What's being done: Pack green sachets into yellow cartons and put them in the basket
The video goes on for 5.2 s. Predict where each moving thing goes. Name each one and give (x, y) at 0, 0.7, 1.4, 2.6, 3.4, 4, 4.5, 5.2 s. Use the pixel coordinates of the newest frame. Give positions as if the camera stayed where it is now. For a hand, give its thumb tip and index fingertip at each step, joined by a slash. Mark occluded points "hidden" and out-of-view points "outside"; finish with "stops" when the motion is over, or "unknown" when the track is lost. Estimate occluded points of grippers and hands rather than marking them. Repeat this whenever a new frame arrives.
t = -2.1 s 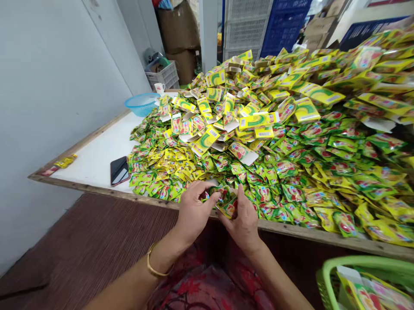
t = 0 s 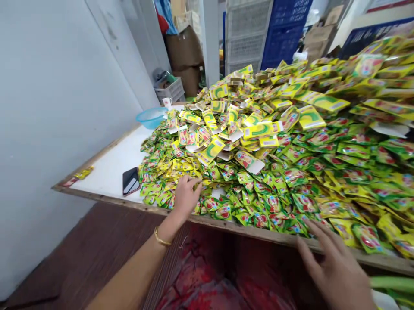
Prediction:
yellow carton: (248, 161) (248, 161) (248, 161) (266, 198) (230, 212) (231, 213) (236, 211) (245, 222)
yellow-green sachet: hidden hidden hidden (203, 211) (216, 192) (226, 195) hidden hidden
left hand: (200, 185)/(204, 182) (200, 200)/(199, 193) (185, 181)/(182, 185) (206, 203)/(204, 200) (223, 194)/(217, 190) (226, 199)/(229, 189) (230, 197)/(233, 188) (251, 232)/(254, 242)
right hand: (287, 234)/(290, 214) (246, 215)/(244, 201) (252, 178)/(255, 166) (267, 206)/(257, 186) (232, 218)/(231, 196) (229, 216)/(232, 194) (231, 215)/(238, 193) (244, 227)/(249, 204)

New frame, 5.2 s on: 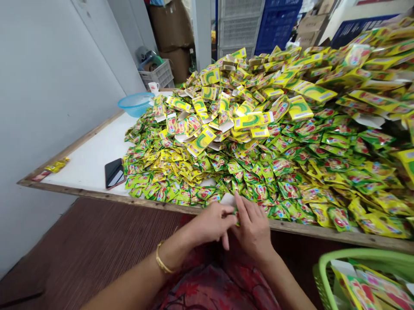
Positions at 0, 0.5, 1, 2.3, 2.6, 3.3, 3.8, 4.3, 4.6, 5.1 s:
yellow carton: (202, 141) (202, 141) (202, 141) (222, 174) (225, 188) (230, 197) (223, 211) (222, 214) (218, 216) (216, 220)
yellow-green sachet: hidden hidden hidden hidden hidden (187, 176) (204, 174) (204, 185) (201, 190) hidden
left hand: (239, 220)/(241, 229) (205, 194)/(208, 191) (193, 169)/(192, 171) (176, 187)/(173, 186) (184, 185)/(177, 188) (191, 180)/(187, 181) (205, 180)/(205, 174) (206, 187)/(210, 184) (204, 193)/(207, 196) (208, 201)/(214, 202)

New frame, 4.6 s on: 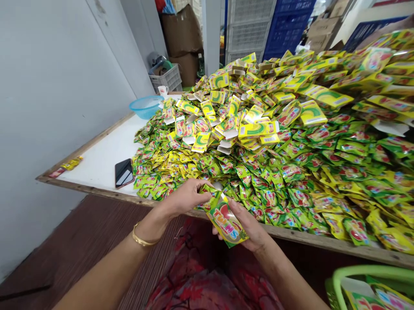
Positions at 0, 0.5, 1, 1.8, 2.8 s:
yellow carton: (227, 221) (225, 225) (225, 203) (222, 209) (226, 205)
green sachet: hidden hidden (206, 197) hidden (215, 191)
left hand: (213, 197)/(216, 200) (216, 205)/(223, 207) (215, 193)/(216, 196) (219, 188)/(220, 192) (216, 197)/(217, 187)
right hand: (228, 202)/(213, 202) (224, 205)/(211, 201) (218, 215)/(221, 183) (222, 218)/(220, 191) (227, 211)/(228, 188)

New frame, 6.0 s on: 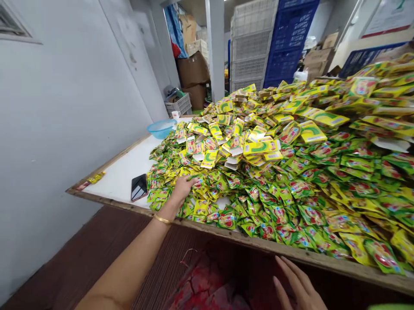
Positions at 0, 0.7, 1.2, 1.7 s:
left hand: (198, 178)/(199, 181) (204, 188)/(205, 189) (196, 187)/(194, 190) (187, 196)/(184, 198)

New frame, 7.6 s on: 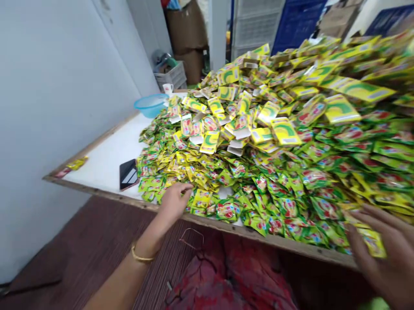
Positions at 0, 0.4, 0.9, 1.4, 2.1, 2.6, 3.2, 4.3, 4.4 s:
yellow carton: (285, 132) (285, 132) (285, 132) (285, 132) (285, 132) (287, 131) (268, 206) (245, 203) (240, 206)
green sachet: (228, 209) (228, 209) (228, 209) (230, 211) (233, 209) (218, 202) (220, 200) (219, 186) (222, 187)
left hand: (191, 190)/(195, 189) (199, 199)/(198, 192) (195, 196)/(202, 188) (230, 217)/(231, 202) (231, 216)/(236, 203) (218, 201)/(221, 195) (220, 201)/(223, 193) (221, 187)/(221, 179) (225, 191)/(228, 184)
right hand: (349, 228)/(353, 215) (233, 215)/(234, 202) (226, 208)/(228, 201) (241, 197)/(236, 197) (237, 203)/(237, 194) (272, 148)/(278, 139) (275, 198)/(267, 198) (239, 209)/(237, 188) (235, 210)/(234, 189)

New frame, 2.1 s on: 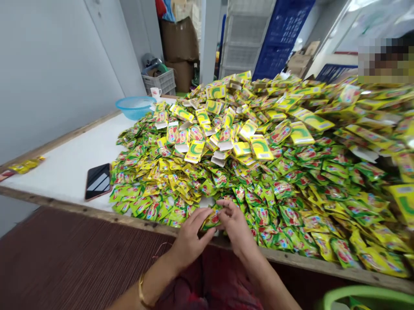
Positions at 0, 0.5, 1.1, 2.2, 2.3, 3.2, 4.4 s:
yellow carton: (261, 148) (261, 147) (244, 215) (224, 213) (220, 215) (217, 219) (215, 216)
green sachet: (212, 219) (198, 212) (200, 210) (201, 195) (204, 196) (206, 202) hidden
left hand: (211, 226)/(215, 213) (198, 210)/(201, 205) (201, 210)/(203, 203) (202, 197)/(203, 189) (206, 200)/(209, 194) (211, 207)/(212, 206) (204, 207)/(205, 200)
right hand: (217, 212)/(217, 204) (249, 162)/(254, 154) (250, 207)/(243, 207) (218, 219)/(218, 198) (215, 220)/(215, 199) (210, 224)/(213, 201) (208, 223)/(214, 200)

